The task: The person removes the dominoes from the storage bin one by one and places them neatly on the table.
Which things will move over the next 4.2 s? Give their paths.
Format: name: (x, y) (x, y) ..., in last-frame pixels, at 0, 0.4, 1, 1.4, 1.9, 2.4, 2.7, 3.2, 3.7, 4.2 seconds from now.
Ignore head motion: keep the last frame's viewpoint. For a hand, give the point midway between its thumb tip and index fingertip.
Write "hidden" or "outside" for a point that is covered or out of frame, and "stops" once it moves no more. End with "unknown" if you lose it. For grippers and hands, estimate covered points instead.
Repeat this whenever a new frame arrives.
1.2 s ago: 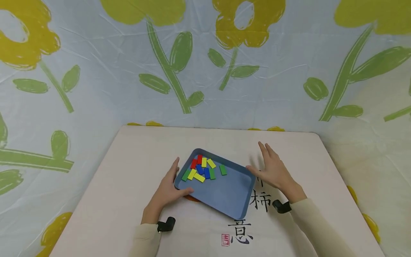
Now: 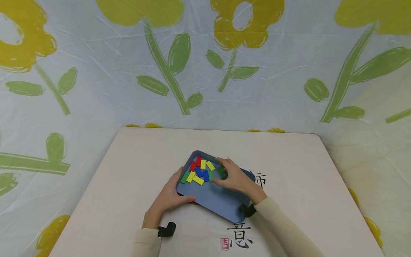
green domino: (211, 176) (211, 176) (210, 178) (210, 180) (212, 178) (215, 173) (220, 168) (236, 163) (251, 161) (258, 162)
right hand: (214, 170) (209, 176) (208, 181) (208, 183) (210, 180) (213, 174) (219, 170) (235, 165) (251, 163) (258, 163)

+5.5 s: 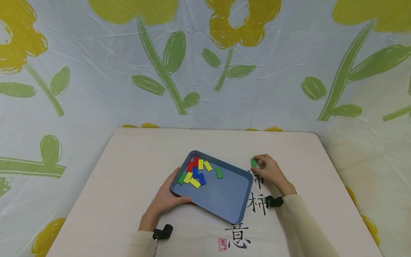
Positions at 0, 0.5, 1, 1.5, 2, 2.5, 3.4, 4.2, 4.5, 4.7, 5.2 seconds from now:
right hand: (254, 163) (256, 161) (251, 151) (228, 150) (211, 158) (206, 165) (204, 172) (201, 178) stops

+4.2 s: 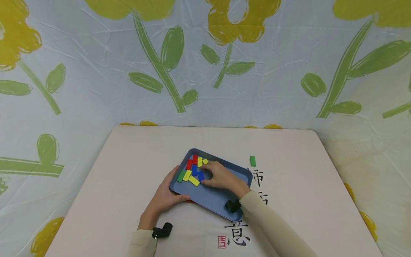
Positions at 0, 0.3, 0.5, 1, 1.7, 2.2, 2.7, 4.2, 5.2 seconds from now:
blue domino: (200, 176) (201, 177) (201, 177) (202, 176) (210, 166) (220, 160) (234, 154) (259, 161) (258, 161)
right hand: (200, 177) (199, 178) (199, 178) (200, 177) (210, 168) (220, 161) (233, 156) (259, 161) (258, 160)

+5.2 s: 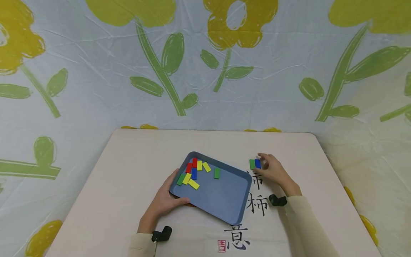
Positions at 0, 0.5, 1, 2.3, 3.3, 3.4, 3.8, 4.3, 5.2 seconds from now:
green domino: (217, 173) (217, 173) (217, 173) (206, 179) (206, 179) (206, 180) (206, 181) (206, 181) (215, 172)
right hand: (257, 163) (250, 156) (230, 158) (204, 179) (204, 181) (204, 182) (205, 183) (205, 182) (214, 174)

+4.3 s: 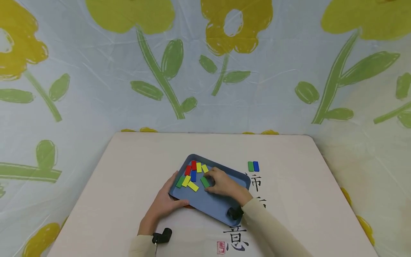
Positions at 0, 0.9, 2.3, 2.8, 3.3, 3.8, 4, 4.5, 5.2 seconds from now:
green domino: (205, 183) (214, 173) (259, 163) (262, 165) stops
right hand: (204, 184) (213, 175) (260, 164) (264, 167) (263, 168) (261, 162) (253, 159) (226, 164) (197, 182)

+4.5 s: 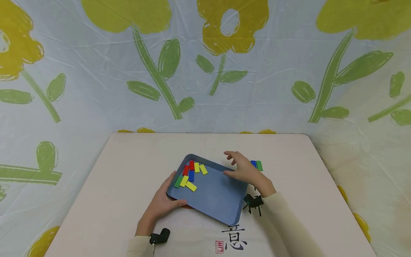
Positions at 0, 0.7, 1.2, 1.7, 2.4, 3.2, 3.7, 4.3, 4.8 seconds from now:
yellow domino: (191, 186) (191, 186) (191, 186) (191, 189) (192, 188) (226, 164) (246, 162) (262, 163) (265, 164)
right hand: (224, 163) (195, 182) (191, 187) (192, 190) (191, 190) (225, 165) (248, 163) (263, 164) (267, 167)

